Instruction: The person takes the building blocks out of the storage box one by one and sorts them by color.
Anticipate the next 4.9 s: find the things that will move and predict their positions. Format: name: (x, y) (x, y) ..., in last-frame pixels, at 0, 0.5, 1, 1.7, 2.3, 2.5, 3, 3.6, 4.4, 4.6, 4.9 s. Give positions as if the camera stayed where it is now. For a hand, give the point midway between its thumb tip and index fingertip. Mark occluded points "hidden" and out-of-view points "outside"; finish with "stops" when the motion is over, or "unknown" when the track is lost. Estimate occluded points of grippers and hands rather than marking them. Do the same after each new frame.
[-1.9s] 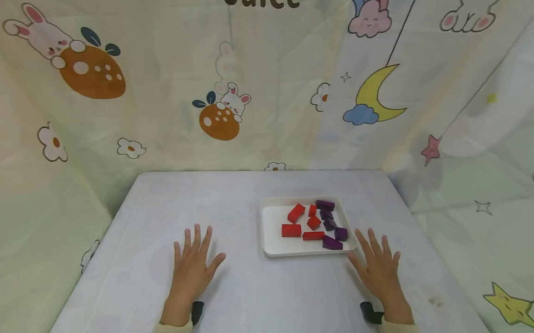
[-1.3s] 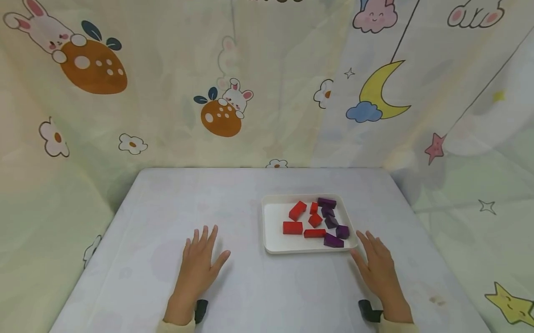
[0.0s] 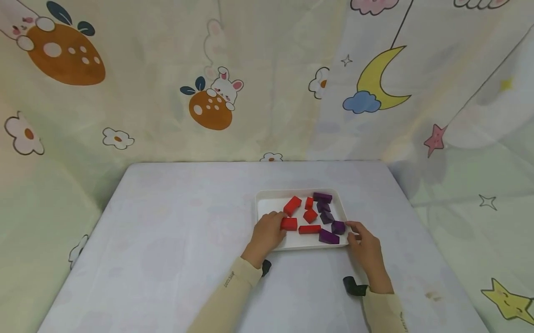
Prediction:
red rectangular block: (289, 224) (283, 219) (249, 200) (238, 204) stops
thick red rectangular block: (292, 205) (292, 205) (292, 205) (292, 205) (292, 205) (292, 205) (293, 203) (275, 195) (216, 198) (211, 200) (213, 205)
left hand: (287, 225) (283, 222) (249, 203) (237, 203) (274, 187) (285, 186) (295, 207) (276, 197) (215, 198) (210, 201) (213, 205)

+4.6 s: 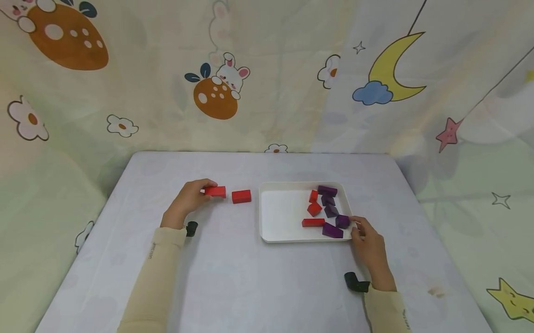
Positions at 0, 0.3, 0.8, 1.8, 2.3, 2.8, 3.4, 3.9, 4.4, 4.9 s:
thin red block: (314, 222) (314, 222) (314, 222) (314, 222) (314, 221) (297, 215) (217, 202) (194, 198) stops
left hand: (215, 192) (217, 197) (226, 193) (305, 216) (314, 223) (298, 216) (218, 202) (192, 197) (197, 196) (255, 195)
right hand: (357, 224) (356, 225) (357, 224) (357, 224) (355, 221) (350, 205) stops

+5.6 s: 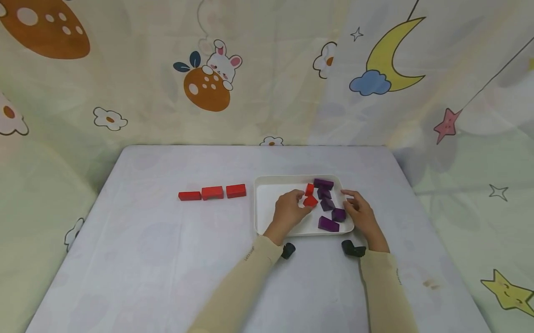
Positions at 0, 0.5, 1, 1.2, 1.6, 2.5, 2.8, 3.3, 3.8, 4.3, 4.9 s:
red cube block: (310, 202) (311, 201) (289, 198) (261, 193) (205, 189) (170, 196) stops
left hand: (310, 202) (315, 202) (292, 200) (263, 194) (207, 188) (169, 194) (172, 190) (229, 185) (285, 183) (305, 183) (313, 191)

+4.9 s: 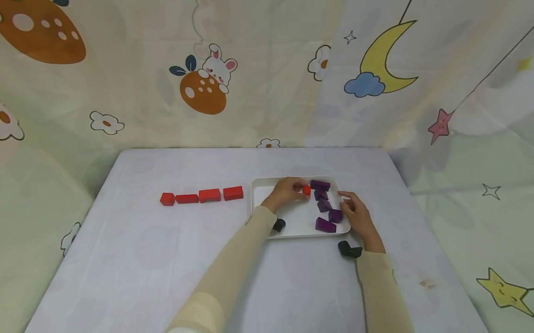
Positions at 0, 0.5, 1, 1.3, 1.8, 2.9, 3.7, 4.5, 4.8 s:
small red block: (306, 191) (272, 183) (195, 181) (161, 184) (151, 198) stops
short purple wedge block: (321, 195) (321, 195) (321, 195) (321, 195) (321, 195) (321, 195) (321, 195) (314, 187) (297, 187)
left hand: (310, 193) (276, 185) (198, 182) (162, 184) (151, 199) (253, 182) (318, 188) (317, 187) (301, 186)

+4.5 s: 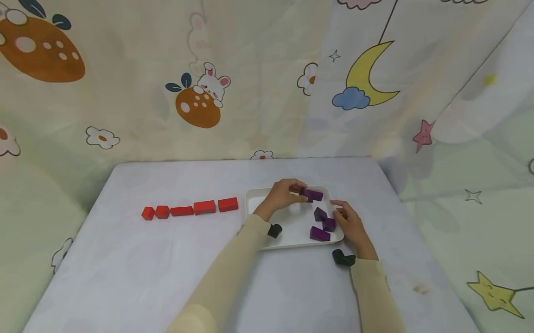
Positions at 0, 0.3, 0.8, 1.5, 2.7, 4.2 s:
short purple wedge block: (306, 195) (290, 196) (250, 206) (226, 218) stops
long purple wedge block: (320, 235) (320, 235) (320, 235) (320, 235) (320, 235) (286, 223)
left hand: (309, 195) (294, 194) (250, 205) (225, 218) (293, 225) (283, 223)

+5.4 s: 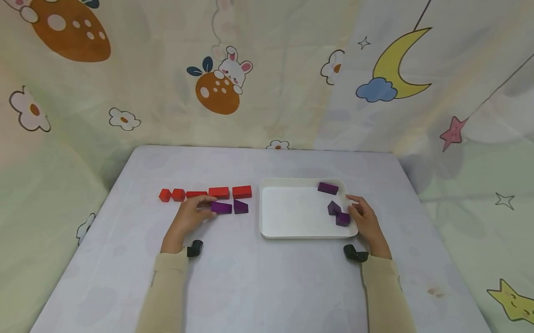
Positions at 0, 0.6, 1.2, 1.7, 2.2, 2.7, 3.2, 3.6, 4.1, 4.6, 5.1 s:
dark purple wedge block: (334, 208) (334, 208) (334, 208) (334, 208) (335, 209) (328, 206) (288, 202) (241, 198) (196, 204) (197, 209) (197, 209)
left hand: (216, 207) (227, 200) (300, 196) (333, 201) (339, 208) (332, 204) (289, 201) (239, 198) (194, 203) (195, 205) (266, 207)

